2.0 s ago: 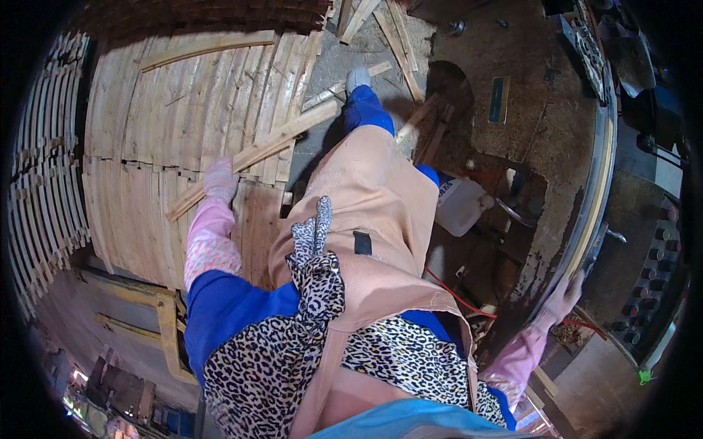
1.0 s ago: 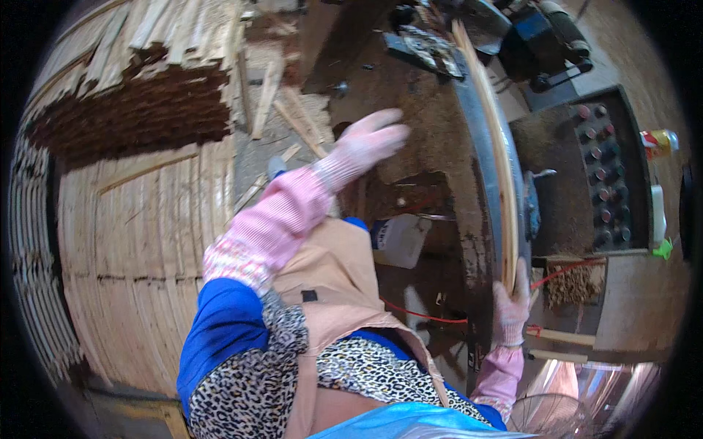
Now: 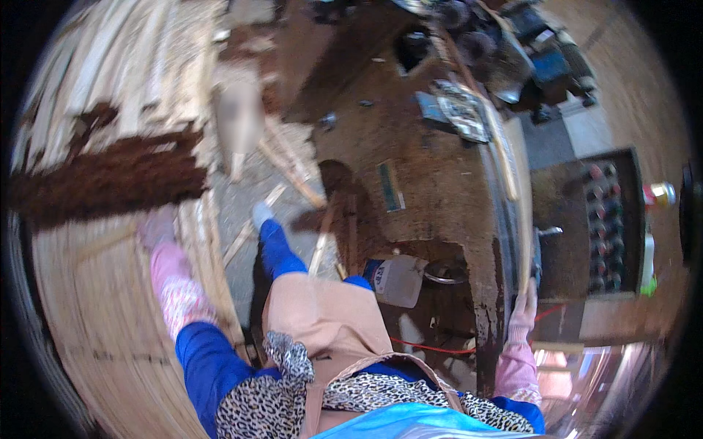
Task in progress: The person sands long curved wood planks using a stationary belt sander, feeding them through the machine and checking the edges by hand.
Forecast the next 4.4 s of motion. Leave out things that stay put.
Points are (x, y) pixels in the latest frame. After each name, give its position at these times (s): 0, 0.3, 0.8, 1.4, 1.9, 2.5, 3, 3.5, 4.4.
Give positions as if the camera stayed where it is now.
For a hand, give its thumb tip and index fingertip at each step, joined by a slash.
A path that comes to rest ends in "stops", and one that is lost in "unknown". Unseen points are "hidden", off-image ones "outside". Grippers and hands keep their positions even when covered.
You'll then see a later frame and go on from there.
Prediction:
pair of curved wood planks: (525, 214) (519, 262) (506, 171) (496, 148) (498, 162) hidden hidden hidden hidden
curved wood plank: (110, 239) (110, 239) (110, 239) (110, 239) (110, 239) (110, 239) (110, 239) (110, 239) (193, 265)
curved wood plank: hidden (116, 250) (104, 282) (150, 374) (183, 382) (509, 203) (507, 174) (528, 187) hidden
curved wood plank: hidden hidden hidden (197, 367) (197, 367) (197, 367) (208, 322) (298, 374) (515, 180)
left hand: (171, 208)/(160, 215) (165, 233)/(145, 238) (151, 302)/(135, 306) (192, 402)/(166, 388) (193, 392)/(175, 367) (320, 279)/(315, 252) (219, 312)/(216, 306) (196, 188)/(225, 159) (232, 274)/(218, 258)
right hand: (524, 295)/(533, 282) (516, 344)/(521, 338) (516, 213)/(517, 206) (500, 177)/(501, 171) (500, 202)/(502, 190) (487, 287)/(488, 257) (517, 223)/(521, 215) (312, 284)/(297, 245) (424, 198)/(427, 172)

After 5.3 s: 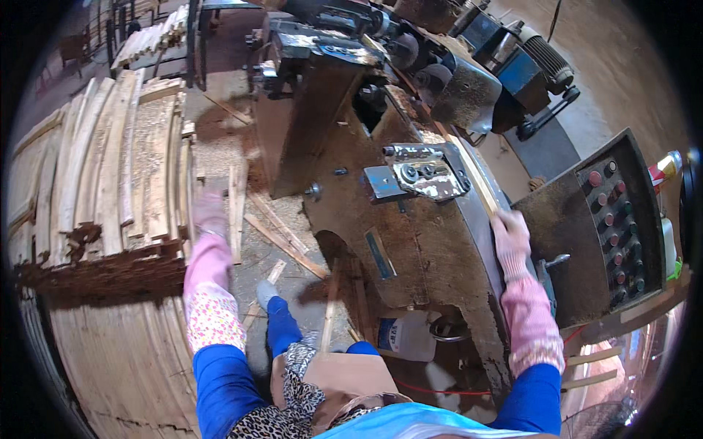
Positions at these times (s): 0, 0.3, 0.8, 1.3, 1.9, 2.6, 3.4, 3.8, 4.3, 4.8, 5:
curved wood plank: (220, 273) (235, 236) (474, 274) (483, 188) (465, 162) hidden hidden hidden hidden hidden hidden
curved wood plank: (475, 176) (489, 181) hidden hidden hidden hidden hidden hidden hidden hidden hidden
stack of wood planks: (110, 198) (110, 198) (110, 198) (110, 198) (110, 198) (132, 245) (147, 201) (161, 196) (174, 196) (154, 214) (149, 245)
left hand: (214, 199)/(209, 199) (260, 276)/(263, 264) (359, 403)/(364, 387) (244, 392)/(230, 377) (179, 301)/(185, 300) (162, 289)/(169, 283) (167, 265)/(168, 254) (186, 264)/(180, 263) (196, 266)/(190, 263) (179, 288)/(176, 286) (174, 317)/(172, 315)
right hand: (500, 227)/(502, 222) (384, 245)/(386, 222) (482, 332)/(479, 282) (505, 242)/(507, 232) (264, 256)/(262, 239) (202, 220)/(207, 216) (216, 222)/(219, 221) (217, 222)/(219, 221) (230, 226)/(232, 225) (224, 250)/(223, 249) (219, 273)/(216, 271)

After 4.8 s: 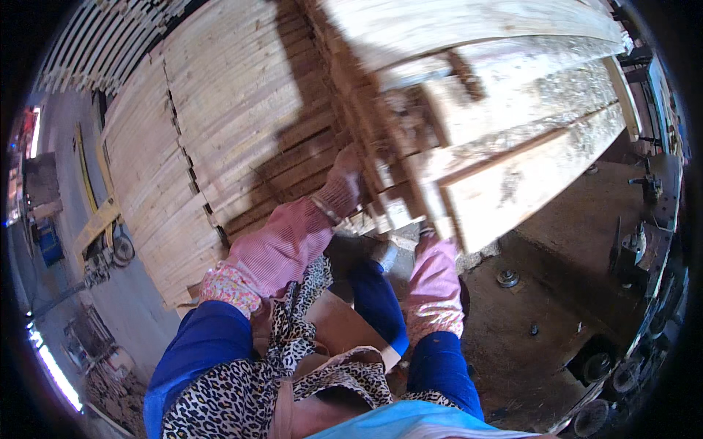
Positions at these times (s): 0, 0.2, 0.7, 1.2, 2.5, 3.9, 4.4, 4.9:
stack of wood planks: (472, 115) (429, 114) (350, 105) (351, 100) (271, 286) stops
pair of curved wood planks: hidden hidden hidden hidden outside outside (418, 33) hidden
left hand: (382, 167)/(381, 158) (340, 168)/(339, 159) (218, 177)/(215, 172) (169, 185)/(166, 179) (465, 27)/outside (233, 61)/outside (280, 126)/(293, 12) outside
right hand: (435, 194)/(434, 187) (406, 193)/(406, 185) (330, 225)/(327, 216) (287, 244)/(290, 232) outside outside outside outside

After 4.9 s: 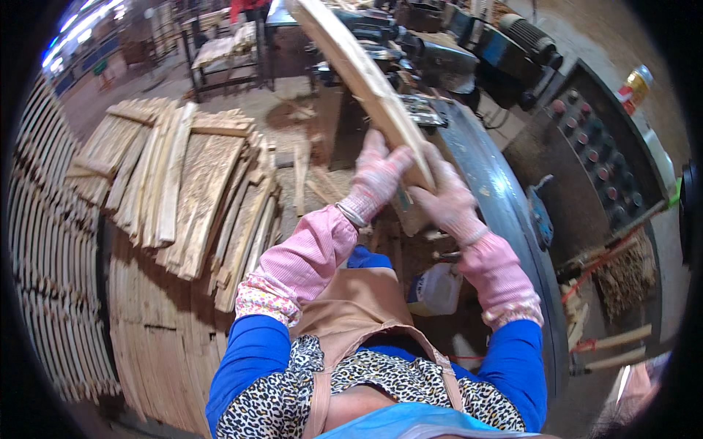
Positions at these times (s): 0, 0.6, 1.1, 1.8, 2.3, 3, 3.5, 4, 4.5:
pair of curved wood planks: (362, 88) (500, 117) (504, 189) (507, 121) (477, 128) (471, 132) hidden hidden hidden
pair of curved wood planks: (148, 170) (148, 170) (168, 150) (162, 153) (179, 139) (230, 105) (481, 169) (482, 104) (505, 197)
pair of curved wood planks: hidden hidden hidden hidden hidden (179, 167) (179, 167) (179, 167) (184, 146)
left hand: (410, 150)/(397, 131) (355, 172)/(341, 152) (170, 173)/(139, 179) (163, 180)/(155, 180) (152, 174)/(146, 180) (226, 116)/(231, 121) (418, 188)/(412, 165) (324, 156)/(311, 140) (188, 178)/(167, 168)
right hand: (413, 191)/(429, 147) (503, 183)/(519, 163) (529, 277)/(541, 250) (518, 197)/(523, 188) (475, 186)/(482, 173) (473, 166)/(477, 159) (511, 260)/(522, 232) (498, 164)/(508, 148) (528, 274)/(535, 256)

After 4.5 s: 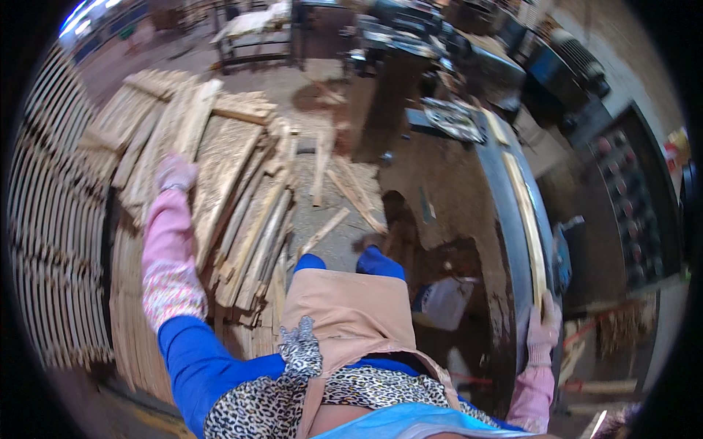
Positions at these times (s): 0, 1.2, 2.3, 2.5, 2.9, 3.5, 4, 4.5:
pair of curved wood planks: (191, 132) (536, 218) (513, 176) (510, 154) (508, 144) hidden hidden hidden
pair of curved wood planks: hidden (163, 160) (169, 148) (174, 136) (394, 114) (535, 179) (520, 147) (523, 188)
pair of curved wood planks: hidden (181, 165) (181, 165) (181, 165) (181, 165) (181, 165) (187, 132) (166, 125)
left hand: (193, 165)/(172, 153) (328, 150)/(311, 137) (170, 181)/(158, 165) (180, 151)/(185, 153) (398, 146)/(406, 140) (403, 188)/(390, 165) (207, 152)/(192, 140) (163, 167)/(142, 159)
right hand: (536, 310)/(547, 292) (532, 302)/(553, 279) (532, 244)/(538, 232) (522, 203)/(527, 194) (390, 183)/(390, 156) (537, 267)/(551, 250) (533, 227)/(540, 211) (541, 266)/(545, 257)

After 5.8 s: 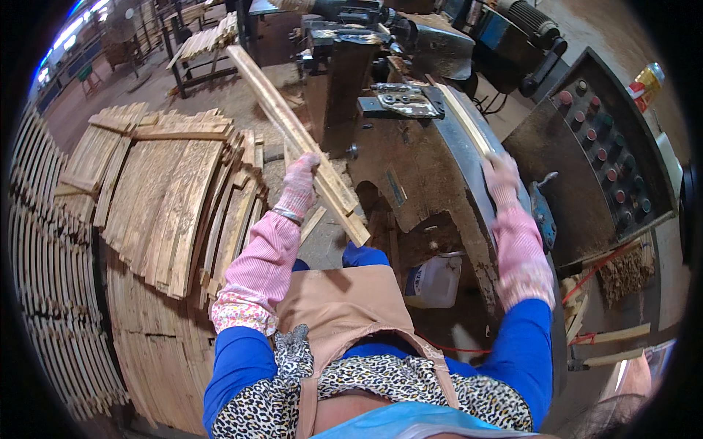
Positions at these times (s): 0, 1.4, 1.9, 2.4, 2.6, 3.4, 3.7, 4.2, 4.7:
pair of curved wood planks: (299, 145) (478, 112) (466, 134) (447, 109) hidden hidden hidden hidden hidden
pair of curved wood planks: (181, 132) (181, 132) (175, 145) (207, 190) (240, 174) (479, 99) (467, 66) (504, 212) (448, 124)
curved wood plank: hidden hidden hidden (128, 186) (128, 186) (147, 180) (149, 178) (146, 145) (125, 163)
left hand: (314, 155)/(318, 157) (243, 131)/(247, 135) (221, 148)/(238, 150) (354, 227)/(357, 225) (324, 224)/(320, 212) (139, 188)/(135, 184) (147, 184)/(145, 173) (140, 167)/(136, 154) (105, 126)/(108, 122)
right hand: (486, 160)/(488, 156) (501, 188)/(507, 170) (502, 198)/(503, 189) (308, 215)/(292, 184) (364, 184)/(347, 161) (513, 209)/(523, 187) (501, 168)/(514, 150) (541, 311)/(548, 296) (464, 167)/(463, 155)

